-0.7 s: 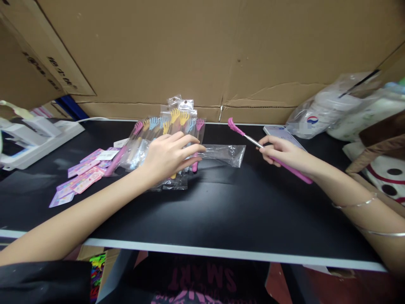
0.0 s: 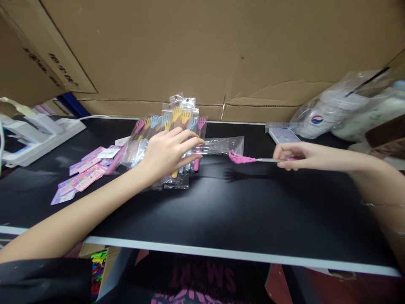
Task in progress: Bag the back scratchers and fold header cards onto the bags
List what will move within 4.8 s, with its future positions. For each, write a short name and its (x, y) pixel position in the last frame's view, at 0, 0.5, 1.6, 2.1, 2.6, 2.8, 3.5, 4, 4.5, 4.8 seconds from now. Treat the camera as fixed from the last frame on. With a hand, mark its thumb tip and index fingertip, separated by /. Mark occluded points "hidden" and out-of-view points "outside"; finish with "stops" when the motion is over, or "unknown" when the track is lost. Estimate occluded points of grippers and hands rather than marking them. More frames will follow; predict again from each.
pink back scratcher: (276, 160) (276, 157) (245, 162) (245, 162) (245, 163) (246, 161) (244, 157) (243, 159) (243, 153) (239, 156)
clear plastic bag: (204, 147) (204, 149) (210, 158) (210, 157) (210, 162) (212, 158) (214, 153) stops
left hand: (201, 152)/(199, 143) (201, 154)/(201, 144) (207, 164)/(208, 152) (207, 164)/(208, 152) (211, 172)/(214, 156) (209, 169)/(213, 149) (203, 159)/(204, 142) (203, 159)/(203, 147) (200, 156)/(200, 145) (204, 158)/(206, 146)
right hand: (277, 167)/(281, 167) (276, 161)/(275, 160) (244, 167)/(247, 165) (246, 165)/(246, 163) (245, 166)/(246, 165) (246, 163)/(248, 161) (250, 160)/(252, 158) (249, 164)/(249, 160) (251, 159)/(259, 159) (251, 161)/(255, 159)

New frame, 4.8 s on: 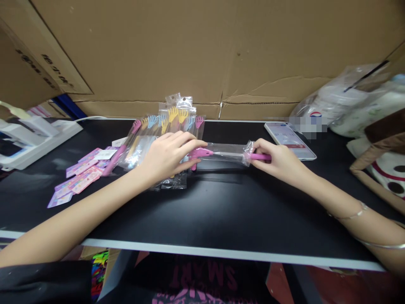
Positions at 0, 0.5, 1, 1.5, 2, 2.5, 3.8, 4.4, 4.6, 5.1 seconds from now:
pink back scratcher: (237, 155) (230, 157) (224, 158) (226, 155) (230, 149) (225, 155) (223, 150) (223, 149) (223, 146) (222, 146)
clear plastic bag: (210, 151) (212, 157) (213, 157) (216, 153) (221, 146) (221, 151) (221, 148) stops
left hand: (201, 157)/(203, 145) (201, 157)/(204, 148) (203, 162)/(207, 148) (198, 155)/(200, 143) (194, 158)/(198, 136) (197, 157)/(202, 144) (194, 155)/(197, 144) stops
right hand: (249, 159)/(253, 158) (246, 162)/(249, 154) (244, 166)/(239, 156) (249, 164)/(247, 149) (256, 151)/(260, 137) (249, 155)/(253, 144) (263, 136)/(263, 140) (265, 134)/(259, 135) (272, 133)/(263, 130) (265, 134)/(265, 133)

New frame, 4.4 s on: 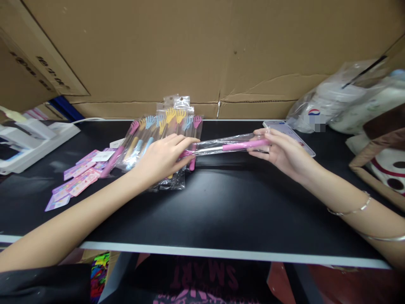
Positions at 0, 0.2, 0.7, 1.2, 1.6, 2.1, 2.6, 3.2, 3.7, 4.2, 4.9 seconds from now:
pink back scratcher: (221, 149) (221, 145) (221, 145) (220, 145) (219, 146) (216, 145) (212, 150) (229, 139) (224, 148) (222, 152) (220, 151)
clear plastic bag: (219, 146) (219, 145) (219, 145) (218, 144) (218, 147) (214, 145) (211, 149) (228, 134) (225, 143) (224, 148) (221, 147)
left hand: (192, 155)/(195, 143) (192, 156)/(195, 143) (191, 156)/(196, 143) (190, 154)/(198, 142) (188, 150)/(192, 147) (184, 140)/(187, 140) (183, 143)/(192, 134) (193, 155)/(205, 147) (207, 176)/(222, 164) (219, 185)/(232, 177) (227, 175)/(225, 173)
right hand: (263, 132)/(257, 133) (270, 131)/(261, 128) (263, 133)/(263, 131) (261, 134)/(262, 131) (255, 146)/(256, 130) (250, 150)/(246, 147) (246, 155)/(243, 160) (243, 155)/(240, 164) (235, 169)/(232, 178) (232, 182)/(231, 187) (240, 179)/(228, 169)

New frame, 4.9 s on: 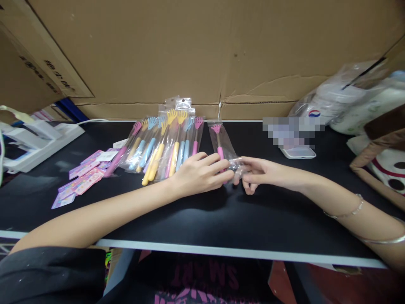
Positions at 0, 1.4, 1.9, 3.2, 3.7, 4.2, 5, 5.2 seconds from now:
left hand: (227, 175)/(225, 173) (230, 183)/(221, 177) (231, 186)/(229, 180) (230, 186)/(228, 172) (229, 186)/(230, 170) stops
right hand: (240, 179)/(228, 169) (236, 172)/(237, 174) (235, 170)/(238, 170) (237, 167)/(232, 167) (239, 169)/(235, 170) (247, 180)/(234, 169) (247, 187)/(229, 176) (253, 196)/(229, 174)

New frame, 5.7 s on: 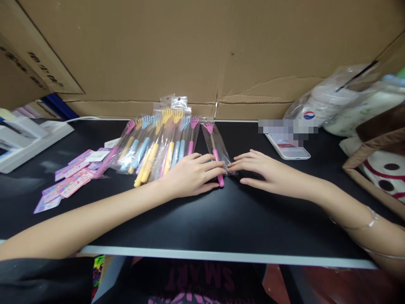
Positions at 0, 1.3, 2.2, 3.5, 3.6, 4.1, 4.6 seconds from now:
pink back scratcher: (216, 153) (228, 153) (221, 157) (223, 155) (224, 155) stops
clear plastic bag: (216, 149) (225, 147) (217, 151) (219, 150) stops
left hand: (220, 184)/(224, 171) (220, 175)/(227, 168) (218, 177)/(226, 177) (222, 182)/(224, 179) (220, 179)/(226, 177) (221, 179)/(227, 174) (218, 177)/(225, 176)
right hand: (240, 182)/(228, 174) (233, 168)/(231, 159) (232, 177)/(227, 177) (229, 187)/(225, 175) (229, 183)/(226, 173) (232, 175)/(225, 165) (231, 176)/(224, 166)

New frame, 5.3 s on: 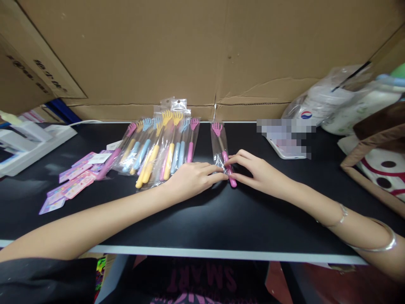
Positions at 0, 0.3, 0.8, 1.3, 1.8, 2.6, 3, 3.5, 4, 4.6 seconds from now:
pink back scratcher: (225, 154) (224, 154) (223, 155) (223, 155) (221, 162) (198, 133) (154, 132) (161, 143) stops
clear plastic bag: (221, 150) (221, 150) (221, 151) (220, 151) (219, 157) (199, 133) (155, 132) (162, 142) stops
left hand: (216, 177)/(227, 176) (216, 176)/(223, 175) (216, 177)/(223, 177) (221, 179)/(225, 174) (218, 184)/(224, 188) (185, 161)/(182, 163) (137, 161)/(150, 157) (136, 158)/(142, 143) (116, 151)/(114, 141) (98, 156)/(104, 154)
right hand: (230, 173)/(224, 168) (233, 176)/(221, 167) (231, 177)/(222, 168) (229, 177)/(222, 167) (231, 178)/(222, 166) (239, 169)/(231, 162) (235, 172)/(225, 169) (232, 176)/(225, 173) (235, 170)/(224, 169) (233, 174)/(224, 173)

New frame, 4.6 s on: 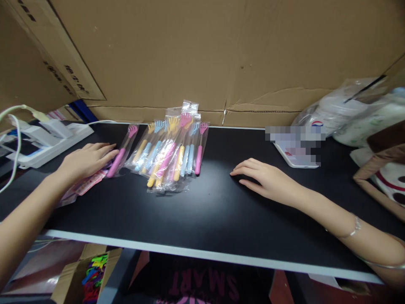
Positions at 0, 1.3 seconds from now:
left hand: (112, 154)/(117, 153) (89, 176)/(100, 159)

